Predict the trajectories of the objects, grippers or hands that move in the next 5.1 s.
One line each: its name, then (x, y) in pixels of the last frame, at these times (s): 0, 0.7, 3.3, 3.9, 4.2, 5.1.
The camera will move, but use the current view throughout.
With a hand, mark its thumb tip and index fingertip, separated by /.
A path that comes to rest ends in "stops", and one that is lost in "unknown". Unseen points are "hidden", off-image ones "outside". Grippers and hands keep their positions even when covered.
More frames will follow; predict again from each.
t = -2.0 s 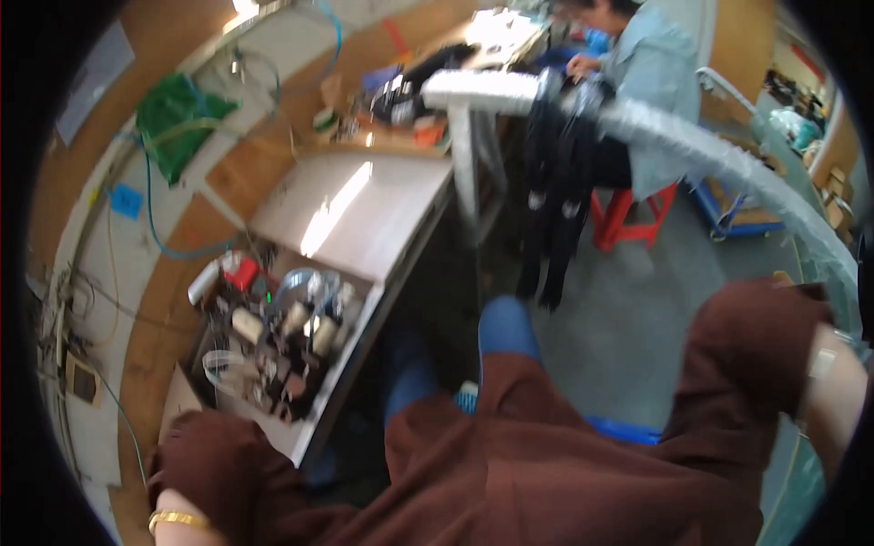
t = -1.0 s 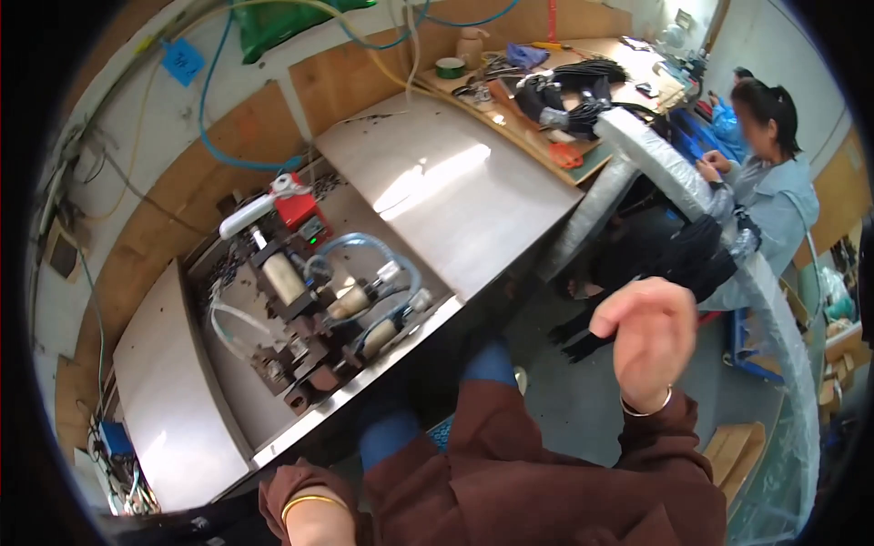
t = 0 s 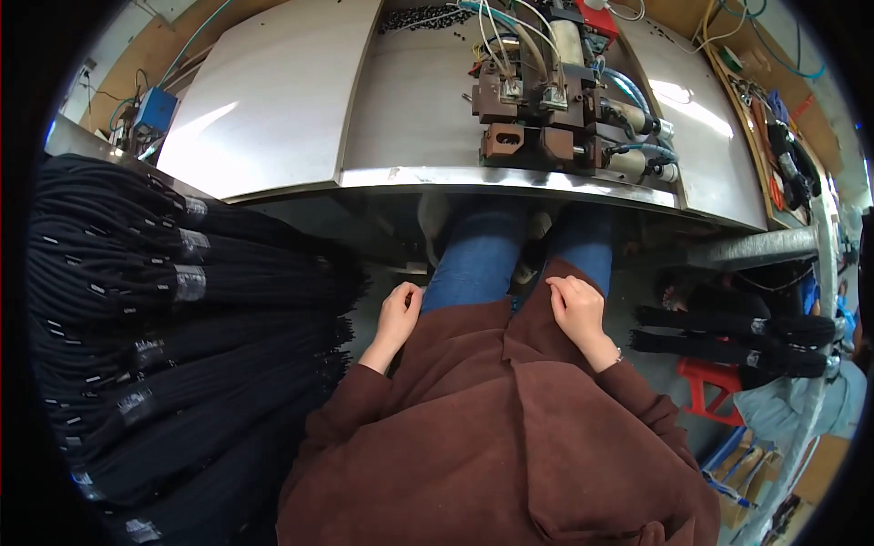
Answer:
bundle of black cords: (190, 283) (190, 283) hidden hidden hidden (533, 330)
right hand: (559, 289)/(556, 283) (570, 294)/(567, 290) (402, 524)/(347, 434) (525, 522)/(642, 391) (618, 509)/(729, 401) (551, 339)/(553, 294)

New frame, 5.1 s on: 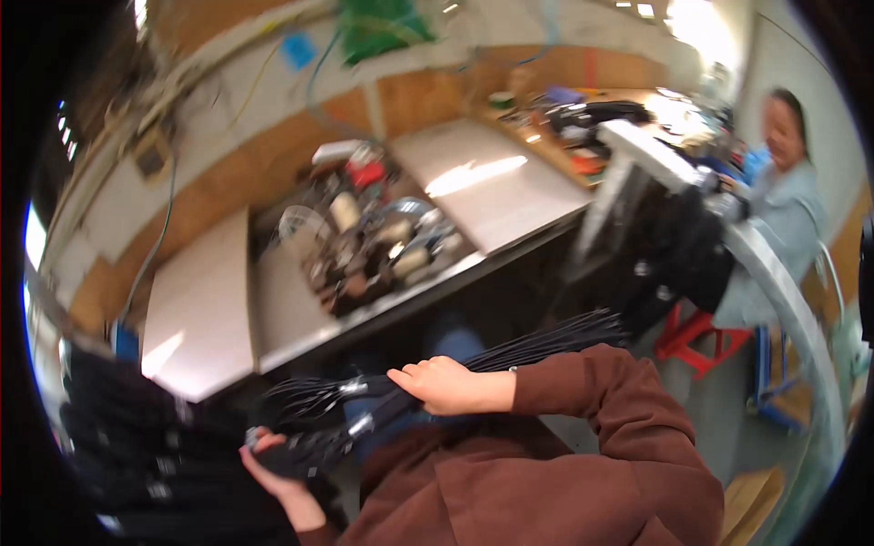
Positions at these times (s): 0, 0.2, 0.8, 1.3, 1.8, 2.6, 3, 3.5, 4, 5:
bundle of black cords: (389, 403) (388, 406) (372, 420) (376, 418) (462, 397) (456, 381) (417, 394) (424, 408) (428, 424) (451, 387)
left hand: (246, 449)/(258, 435) (333, 497)/(348, 488) (370, 525)/(375, 531) (417, 420)/(421, 387) (439, 402)/(440, 388) (432, 393)/(425, 399) (415, 384)/(410, 401) (397, 389)/(387, 407) (396, 413)/(387, 428) (439, 398)/(433, 377)
right hand: (419, 406)/(396, 376) (401, 468)/(382, 456) (395, 425)/(394, 421) (439, 425)/(431, 417) (559, 454)/(566, 447) (584, 451)/(595, 454) (413, 412)/(404, 410) (400, 454)/(411, 448) (459, 424)/(481, 431) (466, 420)/(462, 417)

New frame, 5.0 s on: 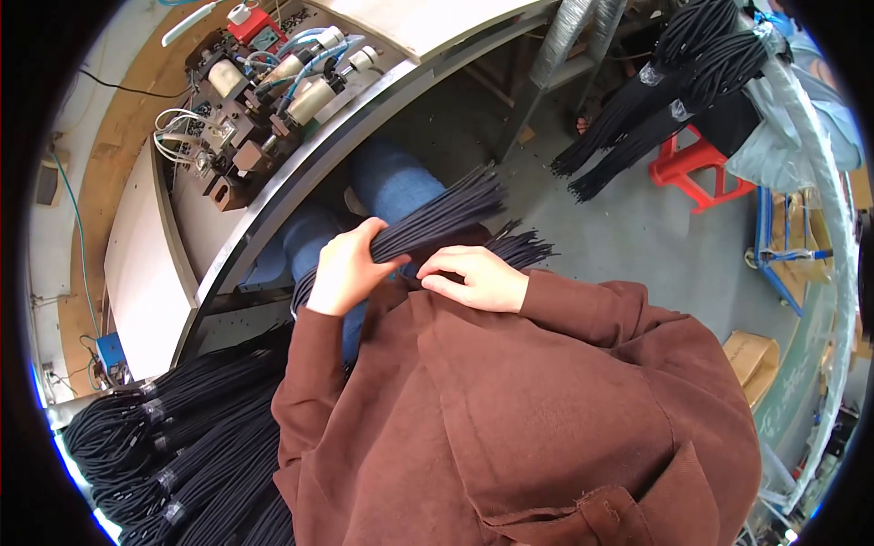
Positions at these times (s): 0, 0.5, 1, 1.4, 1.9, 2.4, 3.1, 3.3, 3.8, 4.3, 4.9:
bundle of black cords: (410, 236) (415, 208) (399, 195) (348, 204) (342, 190) (294, 197) (268, 234) (268, 242) (256, 253) (246, 244) (243, 242)
left hand: (395, 256)/(382, 230) (389, 242)/(376, 227) (365, 250)/(351, 233) (365, 280)/(344, 266) (391, 226)/(363, 213) (361, 237)/(364, 239) (326, 238)/(332, 241) (320, 242)/(320, 233) (313, 245)/(301, 231) (294, 234)/(292, 226) (290, 234)/(293, 229)
right hand: (434, 281)/(429, 276) (597, 331)/(594, 323) (504, 248)/(493, 231) (302, 157)/(289, 133) (286, 182)/(296, 170) (257, 211)/(256, 206) (280, 241)/(276, 225) (296, 239)/(293, 228) (283, 220)/(276, 217) (270, 215)/(274, 222) (264, 213)/(270, 222)

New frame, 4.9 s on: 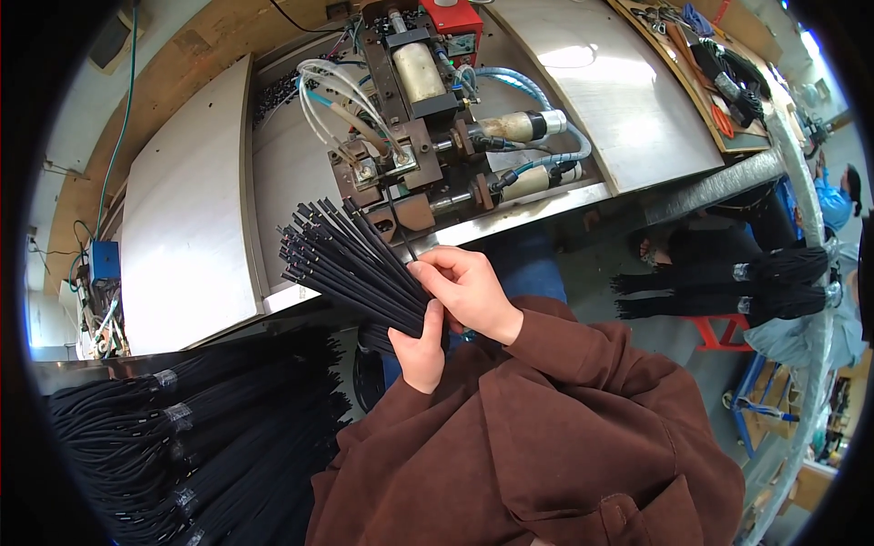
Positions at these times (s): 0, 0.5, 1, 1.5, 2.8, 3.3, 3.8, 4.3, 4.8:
left hand: (434, 299)/(438, 294) (438, 300)/(438, 288) (432, 307)/(427, 291) (422, 294)/(425, 286) (427, 298)/(426, 284) (434, 306)/(428, 290) (430, 305)/(426, 294) (432, 300)/(427, 287) (424, 295)/(422, 280)
right hand: (418, 267)/(414, 274) (424, 288)/(420, 285) (431, 274)/(422, 274) (417, 261)/(412, 266) (416, 264)/(415, 268) (422, 284)/(422, 280) (418, 274)/(420, 275) (421, 284)/(420, 283) (418, 259)/(418, 261)

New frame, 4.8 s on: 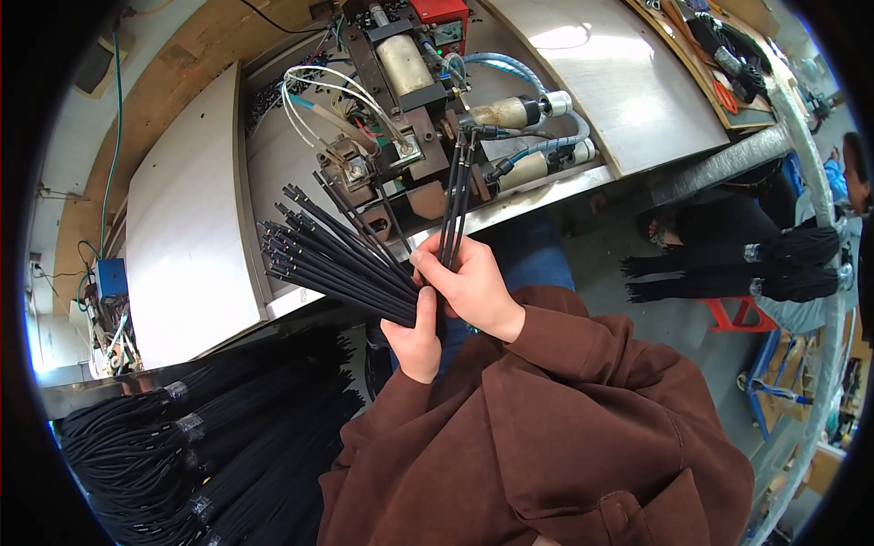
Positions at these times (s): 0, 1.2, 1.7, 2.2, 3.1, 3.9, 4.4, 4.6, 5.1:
bundle of black cords: (358, 276) (370, 283) (370, 278) (373, 288) (378, 288) (365, 278) (379, 295) (378, 292) (371, 287)
left hand: (427, 291)/(424, 276) (434, 296)/(430, 285) (439, 300)/(428, 283) (441, 303)/(427, 286) (443, 305)/(437, 292) (429, 295)/(426, 285) (443, 310)/(435, 294) (439, 309)/(429, 289) (436, 304)/(424, 284)
right hand: (417, 255)/(418, 257) (419, 264)/(420, 267) (415, 274)/(414, 272) (420, 268)/(422, 274) (426, 279)/(426, 281) (413, 260)/(415, 262) (435, 278)/(434, 277) (429, 272)/(430, 275) (418, 270)/(417, 274)

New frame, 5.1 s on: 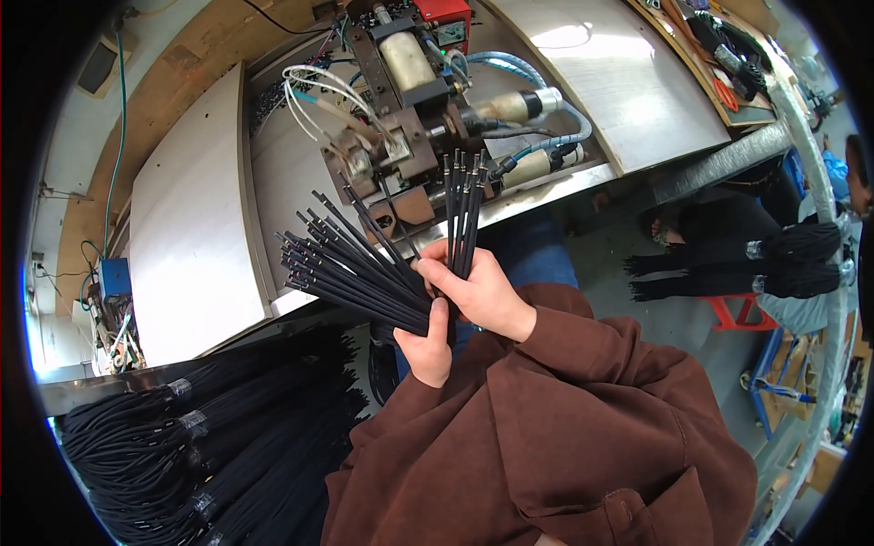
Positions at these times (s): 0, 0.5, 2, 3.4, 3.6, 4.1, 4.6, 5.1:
right hand: (422, 267)/(422, 271) (431, 272)/(432, 270) (412, 256)/(413, 263) (427, 268)/(427, 275) (420, 261)/(419, 265) (416, 267)/(418, 273) (416, 250)/(415, 258) (410, 253)/(409, 259)

